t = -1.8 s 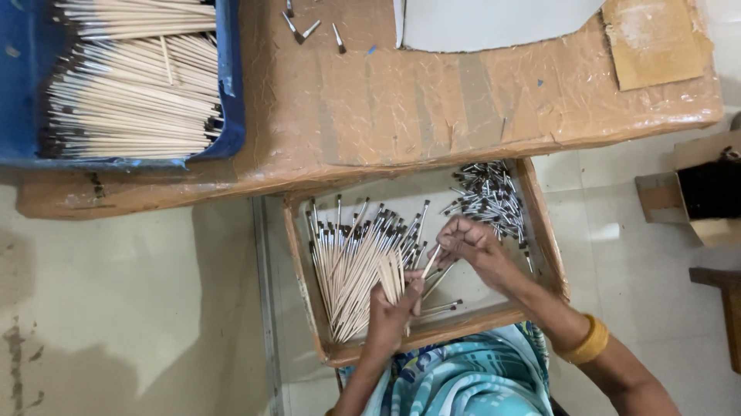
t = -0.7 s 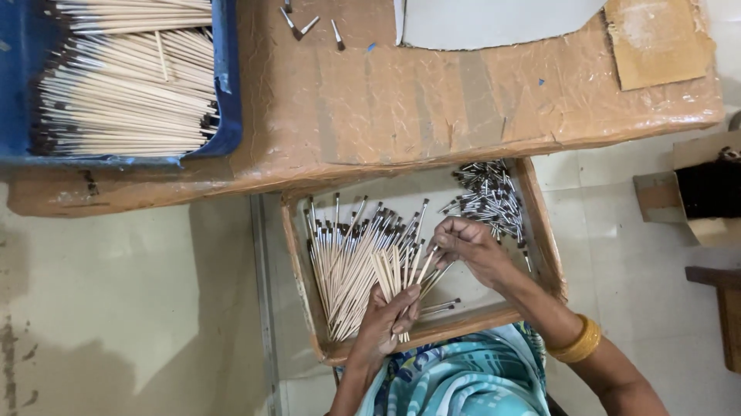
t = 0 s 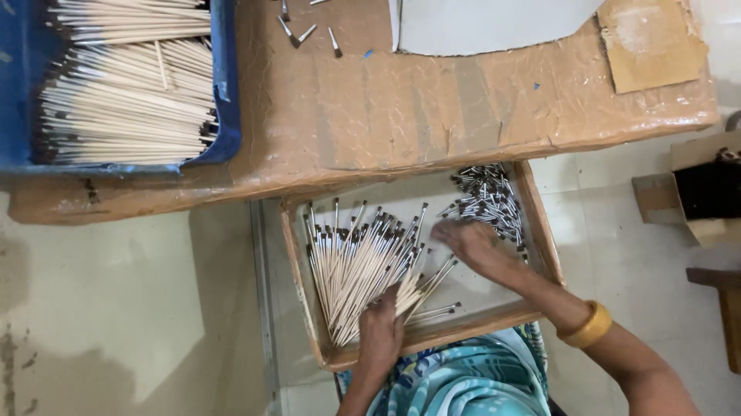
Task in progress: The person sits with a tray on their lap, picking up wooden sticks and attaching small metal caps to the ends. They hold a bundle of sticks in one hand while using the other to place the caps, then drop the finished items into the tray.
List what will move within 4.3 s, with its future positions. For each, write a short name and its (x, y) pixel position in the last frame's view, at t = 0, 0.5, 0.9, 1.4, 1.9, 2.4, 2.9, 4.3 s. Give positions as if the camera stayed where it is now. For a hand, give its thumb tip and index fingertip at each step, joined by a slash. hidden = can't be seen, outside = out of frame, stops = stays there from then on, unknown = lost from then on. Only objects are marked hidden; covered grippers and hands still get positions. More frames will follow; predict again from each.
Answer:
bundle of wooden sticks: (403, 298) (379, 286) (381, 287) (387, 291) (393, 287) (396, 286) (417, 288) (389, 288)
wooden stick: hidden hidden hidden (408, 274) (422, 267) (431, 269) (433, 269) hidden
metal cap with bristles: hidden hidden hidden hidden (437, 237) (442, 247) (442, 251) hidden
left hand: (397, 311)/(399, 283) (387, 293)/(394, 286) (392, 289)/(400, 281) (409, 290)/(409, 274) (414, 284)/(421, 270) (417, 285)/(424, 275) (422, 295)/(426, 276) (413, 293)/(414, 279)
right hand: (436, 238)/(436, 241) (448, 214)/(442, 203) (456, 222)/(451, 211) (440, 224)/(445, 217) (444, 234)/(439, 233) (444, 239)/(442, 246) (445, 247)/(444, 252) (442, 237)/(440, 239)

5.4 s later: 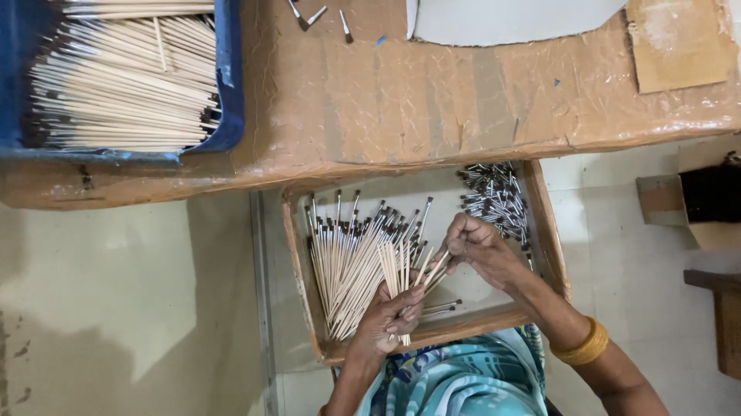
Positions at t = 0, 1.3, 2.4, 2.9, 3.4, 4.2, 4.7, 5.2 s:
bundle of wooden sticks: (396, 283) (389, 280) (413, 287) (378, 289) (390, 281) (402, 284) (414, 290) (380, 287)
wooden stick: hidden hidden hidden hidden hidden (439, 273) (424, 270) hidden
left hand: (418, 290)/(422, 279) (397, 283)/(403, 274) (419, 297)/(421, 279) (390, 293)/(396, 285) (402, 289)/(404, 277) (427, 291)/(433, 276) (405, 304)/(409, 275) (387, 295)/(395, 286)
right hand: (453, 239)/(453, 243) (480, 241)/(474, 228) (449, 253)/(444, 256) (469, 214)/(470, 200) (467, 202)/(480, 196) (459, 239)/(454, 242) (438, 235)/(435, 237) (439, 196)/(437, 190)

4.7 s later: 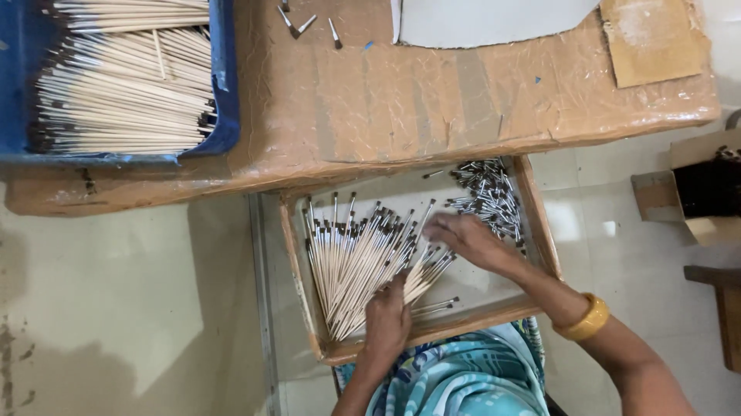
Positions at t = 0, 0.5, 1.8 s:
bundle of wooden sticks: (410, 287) (377, 285) (387, 290)
left hand: (402, 301)/(405, 272) (384, 292)/(392, 284) (412, 296)/(414, 276)
right hand: (432, 232)/(429, 235) (432, 195)/(431, 189) (442, 239)/(440, 244)

